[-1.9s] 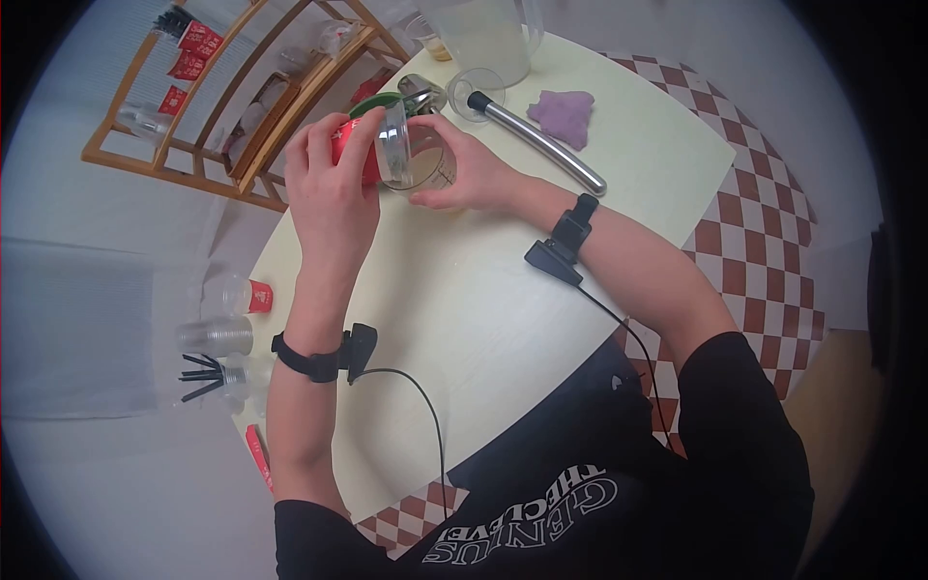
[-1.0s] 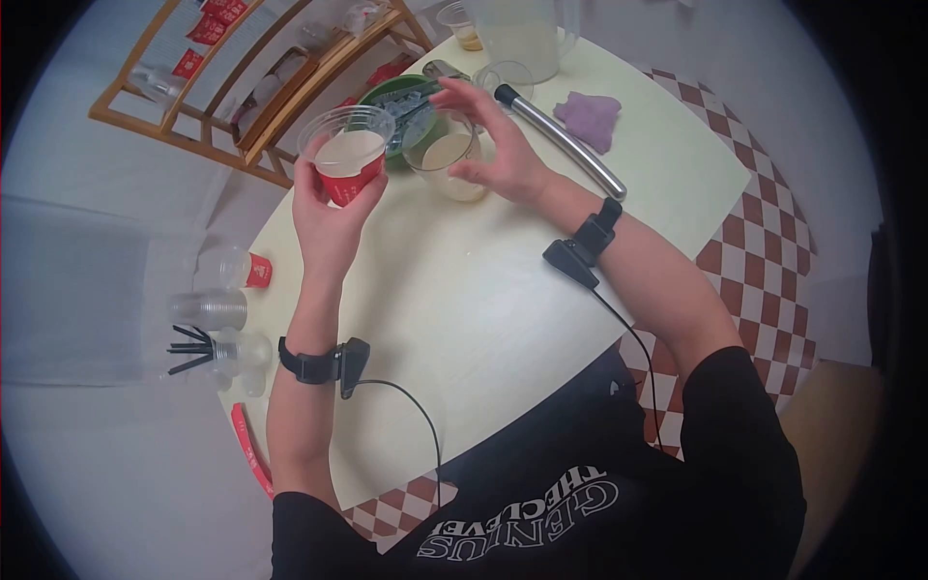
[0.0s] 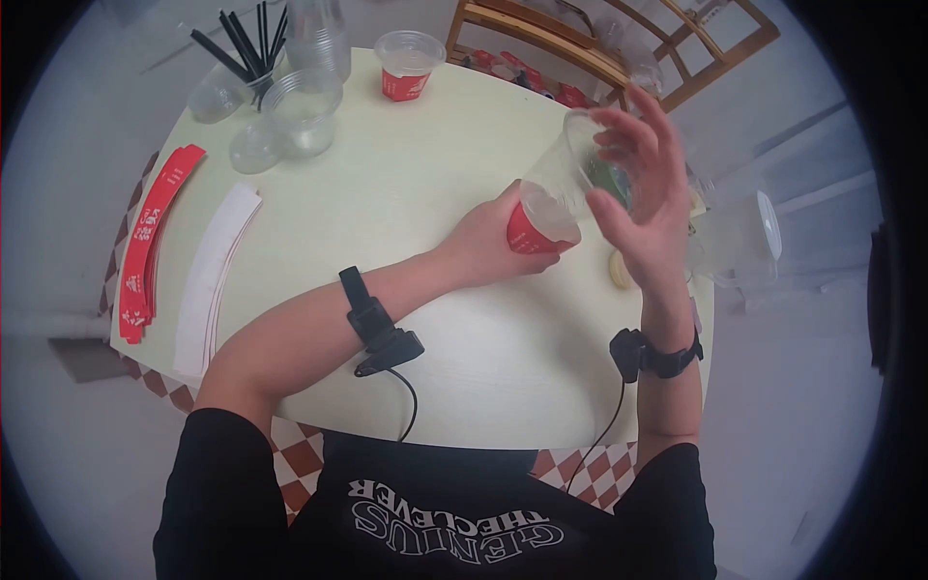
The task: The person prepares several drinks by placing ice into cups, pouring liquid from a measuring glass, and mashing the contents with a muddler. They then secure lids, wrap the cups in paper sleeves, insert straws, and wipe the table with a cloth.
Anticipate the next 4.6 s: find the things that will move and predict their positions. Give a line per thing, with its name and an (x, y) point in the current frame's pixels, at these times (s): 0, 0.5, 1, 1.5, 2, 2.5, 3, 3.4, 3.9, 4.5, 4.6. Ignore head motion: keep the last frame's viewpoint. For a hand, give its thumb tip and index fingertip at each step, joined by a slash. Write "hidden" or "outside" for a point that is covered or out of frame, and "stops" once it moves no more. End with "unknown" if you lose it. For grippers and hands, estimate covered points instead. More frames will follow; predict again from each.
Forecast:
clear plastic cup: (577, 174) (308, 67) (305, 111) stops
red and white paper sleeve: (538, 229) (531, 221) (523, 212) (550, 253) (554, 264) (568, 212) (576, 197) (576, 199) (626, 236) (576, 269) (547, 271)
left hand: (554, 266)/(551, 200) (537, 236)/(546, 210) (553, 231)/(535, 178) (549, 283)/(558, 224) (538, 286)/(551, 233) (519, 189)/(512, 163) (476, 144)/(498, 155) (452, 132)/(470, 138) (532, 205)/(554, 149) (477, 248)/(476, 224) (445, 257)/(442, 236)
right hand: (585, 193)/(630, 87) (274, 92)/(333, 6) (555, 191)/(562, 174) (573, 231)/(576, 231) (555, 248)/(549, 254) (576, 243)/(583, 221) (614, 232)/(594, 220) (616, 230)/(602, 237) (607, 235)/(599, 252) (581, 242)/(571, 257) (581, 240)/(563, 254)

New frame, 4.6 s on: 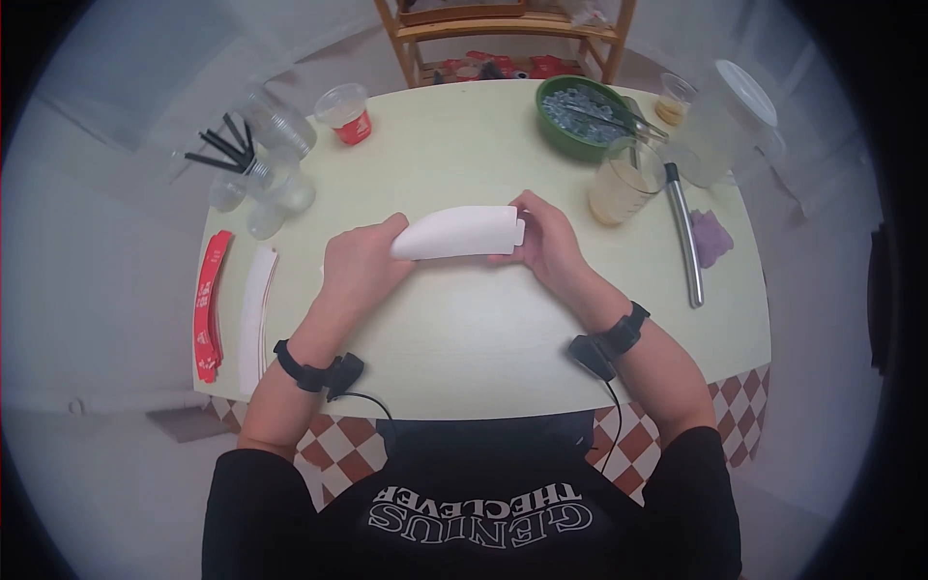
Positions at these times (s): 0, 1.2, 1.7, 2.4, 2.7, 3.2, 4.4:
red and white paper sleeve: (439, 233) (256, 307) (268, 276) (261, 289) (258, 295) (254, 305) (254, 305)
clear plastic cup: (347, 115) (347, 115) (347, 115) (357, 120) (411, 144) (493, 228) (478, 230)
red and white paper sleeve: (354, 129) (354, 129) (354, 129) (363, 135) (416, 164) hidden (483, 238)
clear plastic lid: (341, 101) (341, 101) (341, 101) (350, 104) (406, 128) (492, 218) (259, 208)
left hand: (408, 253)/(397, 238) (262, 329)/(240, 305) (298, 273)/(274, 246) (373, 114)/(353, 79) (425, 149)/(410, 105) (510, 244)/(510, 186) (275, 217)/(239, 195)
right hand: (521, 194)/(509, 213) (496, 214)/(490, 230) (492, 218)/(487, 232) (488, 229)/(486, 241) (493, 233)/(494, 205) (477, 258)/(494, 212) (469, 264)/(482, 203)

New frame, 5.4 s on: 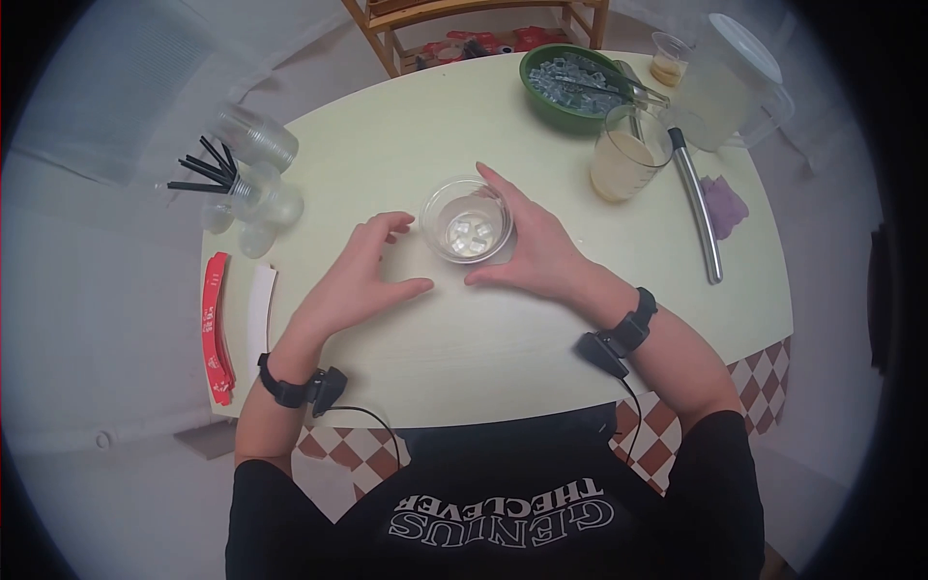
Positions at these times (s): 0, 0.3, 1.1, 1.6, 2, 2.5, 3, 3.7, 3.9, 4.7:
clear plastic cup: (468, 223) (470, 225) (444, 229) (405, 220) (413, 217) (418, 219) (430, 221) stops
red and white paper sleeve: (473, 235) (469, 235) (450, 241) (420, 229) (423, 225) (426, 229) (437, 231) (439, 228) (437, 226) (430, 238)
metal ice tongs: (606, 87) (606, 87) (606, 79) (571, 29) (442, 209) (449, 213) (454, 211) (473, 215) (474, 206) (496, 200)
clump of clear ice cubes: (470, 233) (472, 235) (449, 227) (414, 216) (421, 221) (425, 223) (436, 225) (430, 225) (423, 221) (432, 216)
left hand: (426, 285)/(404, 222) (488, 265)/(461, 197) (470, 254)/(434, 189) (468, 240)/(393, 180) (464, 240)/(405, 177) (465, 239)/(415, 183) (472, 243)/(427, 185) (476, 247)/(434, 182) stops
right hand: (468, 268)/(479, 173) (520, 214)/(543, 123) (617, 98)/(614, 77) (595, 52)/(588, 24) (493, 212)/(447, 178) (477, 213)/(441, 192) (484, 208)/(453, 192) (496, 214)/(468, 195) (499, 215)/(467, 189) (520, 218)/(474, 183)

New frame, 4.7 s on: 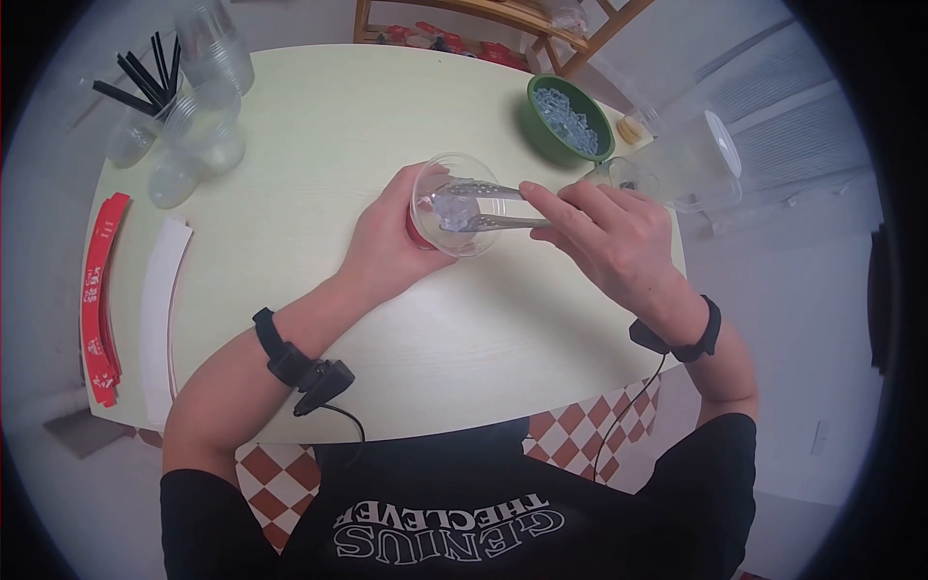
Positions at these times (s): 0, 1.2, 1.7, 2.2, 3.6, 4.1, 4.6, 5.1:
clear plastic cup: (452, 207) (449, 200) (437, 199) (436, 192) (627, 163) (658, 168) (640, 161) (552, 153)
red and white paper sleeve: (422, 229) (428, 226) (425, 228) (439, 222) (639, 164) (684, 168) (660, 160) (573, 194)
metal ice tongs: (500, 207) (600, 115) (585, 132) (591, 135) stops
clump of clear ice cubes: (454, 207) (563, 101) hidden hidden hidden hidden hidden hidden
left hand: (469, 251)/(445, 173) (470, 252)/(441, 169) (458, 244)/(438, 168) (472, 236)/(452, 163) (610, 170)/(682, 164) (652, 172)/(701, 197) (624, 169)/(687, 183) (593, 209)/(577, 138)
right hand: (544, 235)/(527, 191) (614, 129)/(616, 110) (614, 143)/(609, 132) (627, 210)/(666, 176) (606, 222)/(654, 182) (609, 224)/(653, 184) (613, 223)/(654, 184) (609, 212)/(659, 179)

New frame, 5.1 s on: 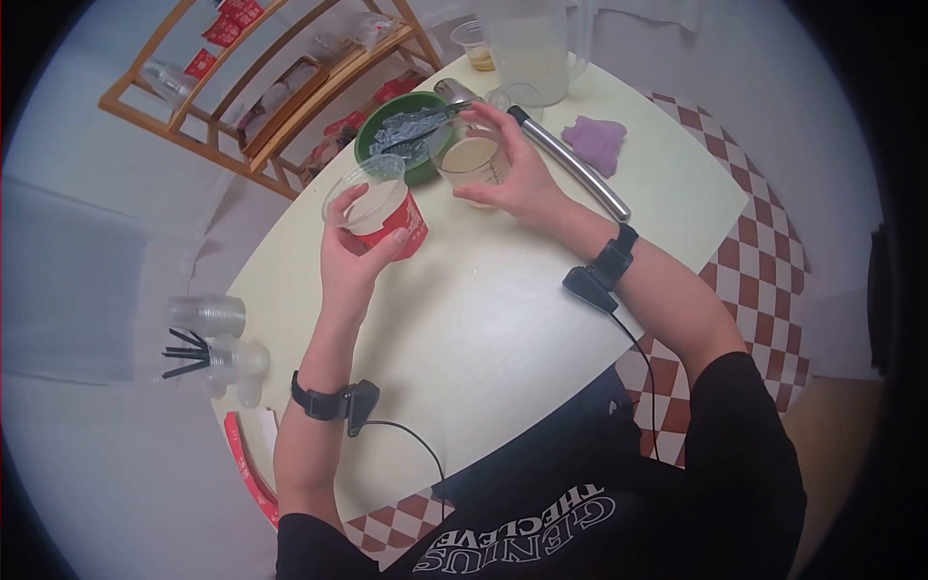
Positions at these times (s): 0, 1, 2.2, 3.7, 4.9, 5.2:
clear plastic cup: (376, 207) (191, 316) (240, 358) stops
red and white paper sleeve: (394, 232) (302, 329) (344, 333) (323, 293) (337, 330) (336, 349)
left hand: (407, 231)/(366, 186) (350, 301)/(312, 284) (396, 341)/(359, 289) (280, 307)/(303, 280) (351, 346)/(306, 299) (364, 339)/(335, 308)
right hand: (456, 192)/(473, 106) (185, 380)/(141, 320) (379, 281)/(391, 276) (394, 236)/(384, 218) (391, 257)/(379, 277) (390, 264)/(378, 285)

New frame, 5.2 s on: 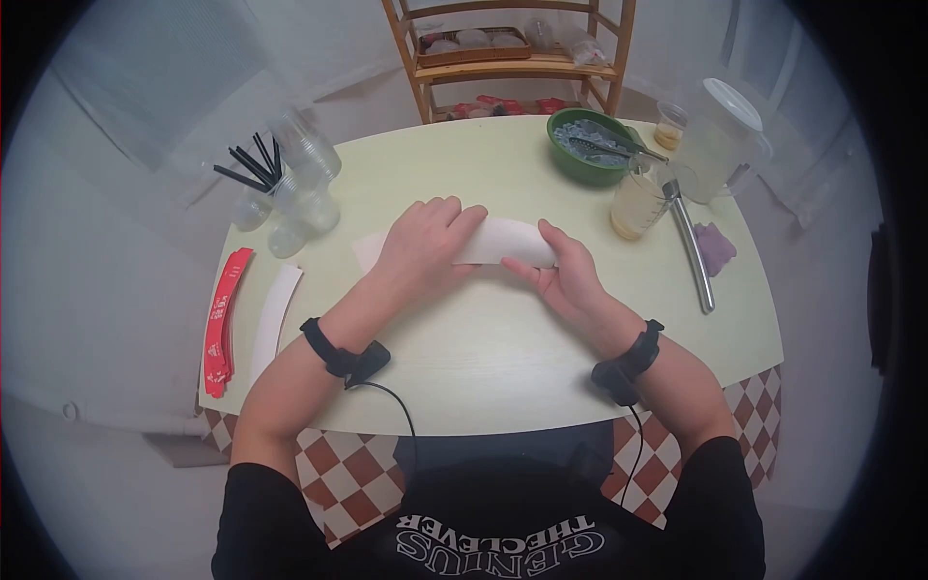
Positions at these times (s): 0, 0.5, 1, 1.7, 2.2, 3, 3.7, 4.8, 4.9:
red and white paper sleeve: (478, 242) (304, 302) (329, 389) (244, 336) (258, 333) (279, 311) (334, 300) stops
left hand: (471, 262)/(481, 214) (357, 305)/(334, 273) (420, 370)/(404, 310) (281, 346)/(253, 333) (280, 351)/(249, 325) (285, 317)/(273, 275) (401, 292)/(392, 277) (319, 191)/(288, 176) (317, 190)/(286, 176)
right hand: (546, 217)/(516, 228) (519, 230)/(491, 247) (467, 321)/(445, 281) (481, 287)/(463, 282) (482, 287)/(465, 288) (478, 295)/(463, 298) stops

